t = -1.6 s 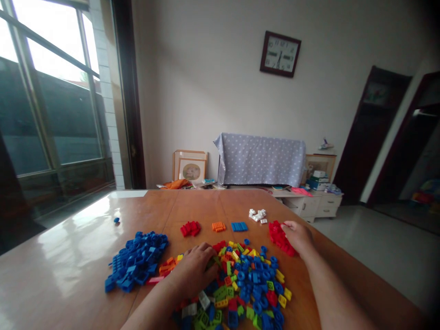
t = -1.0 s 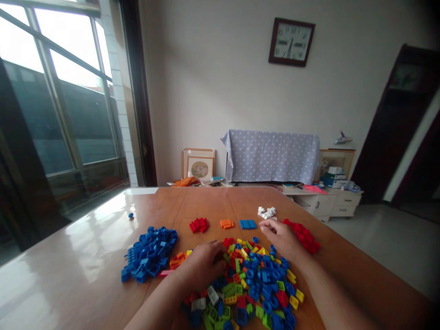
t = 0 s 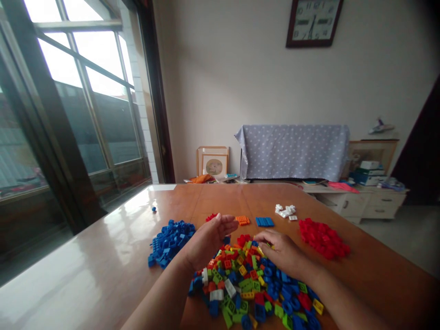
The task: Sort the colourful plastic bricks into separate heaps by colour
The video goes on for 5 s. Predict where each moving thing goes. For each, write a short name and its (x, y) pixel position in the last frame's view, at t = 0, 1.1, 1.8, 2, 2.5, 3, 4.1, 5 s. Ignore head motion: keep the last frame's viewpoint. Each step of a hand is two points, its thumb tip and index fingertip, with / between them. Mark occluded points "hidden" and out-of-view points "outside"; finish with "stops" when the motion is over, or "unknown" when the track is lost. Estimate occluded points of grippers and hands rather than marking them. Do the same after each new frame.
small blue brick: hidden hidden hidden hidden hidden hidden (262, 252) (249, 255)
left hand: (221, 215)/(236, 220) (230, 238)/(230, 238) (239, 247)/(236, 238) (241, 249)/(240, 236) (251, 254)/(250, 242) (267, 288)/(260, 244) (263, 284)/(261, 252) (254, 269)/(250, 257)
right hand: (261, 244)/(254, 244) (267, 242)/(267, 248) (270, 233)/(264, 231) (264, 239)/(256, 236) (272, 237)/(262, 235) (299, 280)/(283, 249) (266, 260)/(259, 251) (256, 257)/(252, 255)

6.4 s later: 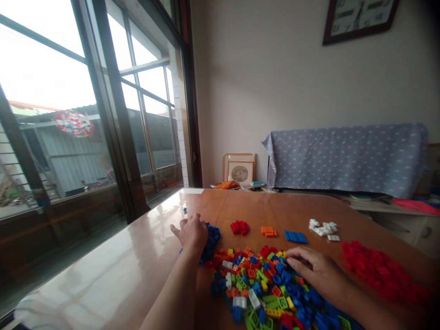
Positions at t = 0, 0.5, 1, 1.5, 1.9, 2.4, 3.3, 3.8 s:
small blue brick: hidden hidden (281, 266) (274, 264) (224, 222) hidden hidden hidden
left hand: (203, 221)/(202, 217) (245, 234)/(246, 233) (277, 269)/(276, 264) (286, 278)/(285, 264) (227, 224)/(226, 220) (199, 215)/(194, 210) (271, 259)/(275, 255) (267, 252)/(265, 245)
right hand: (290, 260)/(286, 261) (298, 257)/(297, 263) (286, 273)/(292, 279) (282, 264)/(286, 277) (287, 260)/(282, 262) (290, 256)/(286, 260) (283, 267)/(280, 261) (283, 265)/(276, 250)

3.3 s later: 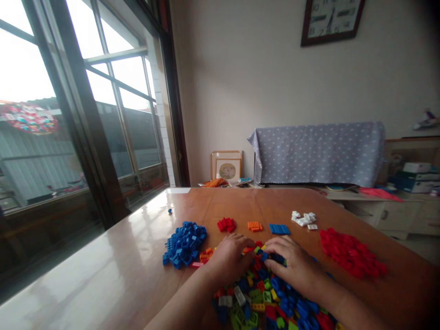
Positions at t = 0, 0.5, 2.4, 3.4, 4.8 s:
left hand: (255, 255)/(259, 250) (252, 248)/(249, 241) (213, 251)/(215, 253) (196, 213)/(197, 215) (194, 214)/(197, 216)
right hand: (267, 261)/(264, 256) (267, 260)/(260, 246) (270, 254)/(265, 252) (210, 265)/(210, 266) (209, 260)/(213, 259)

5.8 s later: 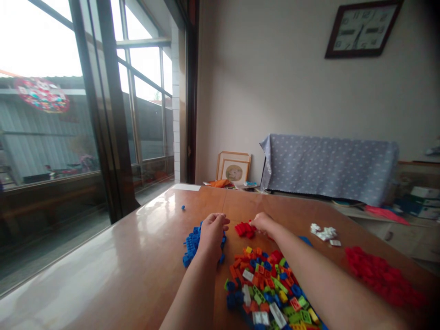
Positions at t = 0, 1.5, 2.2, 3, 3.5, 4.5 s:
heap of mixed-colour bricks: (268, 289) (295, 309) (302, 302) (296, 306) (307, 307) (309, 303)
left hand: (226, 215)/(226, 217) (267, 254)/(265, 258) (268, 253)/(266, 261) (262, 252)/(263, 255) (266, 253)/(266, 254) (283, 262)/(275, 263)

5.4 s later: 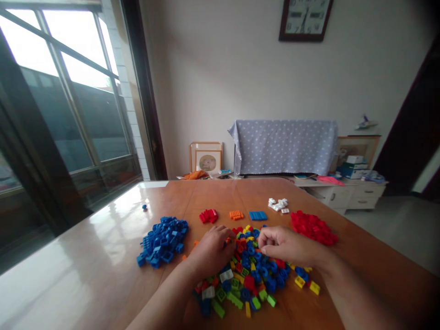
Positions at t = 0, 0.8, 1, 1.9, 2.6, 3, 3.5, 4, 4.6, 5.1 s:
heap of mixed-colour bricks: (246, 270) (246, 270) (246, 270) (246, 270) (246, 270) (246, 270) (246, 270) (246, 270) (231, 284) (236, 276)
small blue brick: hidden (242, 255) (228, 232) hidden hidden hidden hidden hidden hidden hidden
left hand: (233, 246)/(238, 242) (243, 266)/(245, 255) (226, 239)/(228, 231) (182, 217)/(180, 210) (209, 228)/(211, 222) (168, 225)/(168, 221) (168, 226)/(168, 220) (191, 225)/(195, 220) (185, 216)/(188, 214) (191, 215)/(193, 217)
right hand: (263, 250)/(263, 252) (276, 290)/(279, 282) (278, 283)/(279, 282) (253, 244)/(250, 239) (245, 244)/(242, 229) (254, 232)/(250, 228) (260, 225)/(256, 223) (254, 235)/(252, 240) (190, 307)/(179, 289) (194, 286)/(188, 279)

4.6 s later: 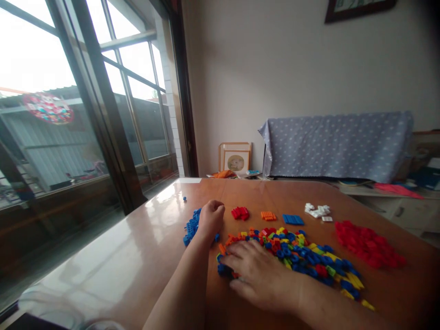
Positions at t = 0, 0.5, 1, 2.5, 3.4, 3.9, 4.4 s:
small blue brick: hidden hidden hidden (247, 222) (206, 212) (209, 213) hidden
left hand: (223, 209)/(224, 208) (228, 209)/(229, 210) (241, 217)/(239, 221) (247, 223)/(246, 222) (203, 217)/(206, 212) (204, 216)/(207, 211) (240, 224)/(242, 220)
right hand: (233, 282)/(222, 266) (233, 268)/(226, 262) (253, 251)/(248, 246) (275, 231)/(271, 231) (282, 224)/(277, 223) (282, 224)/(278, 223) (293, 228)/(286, 223)

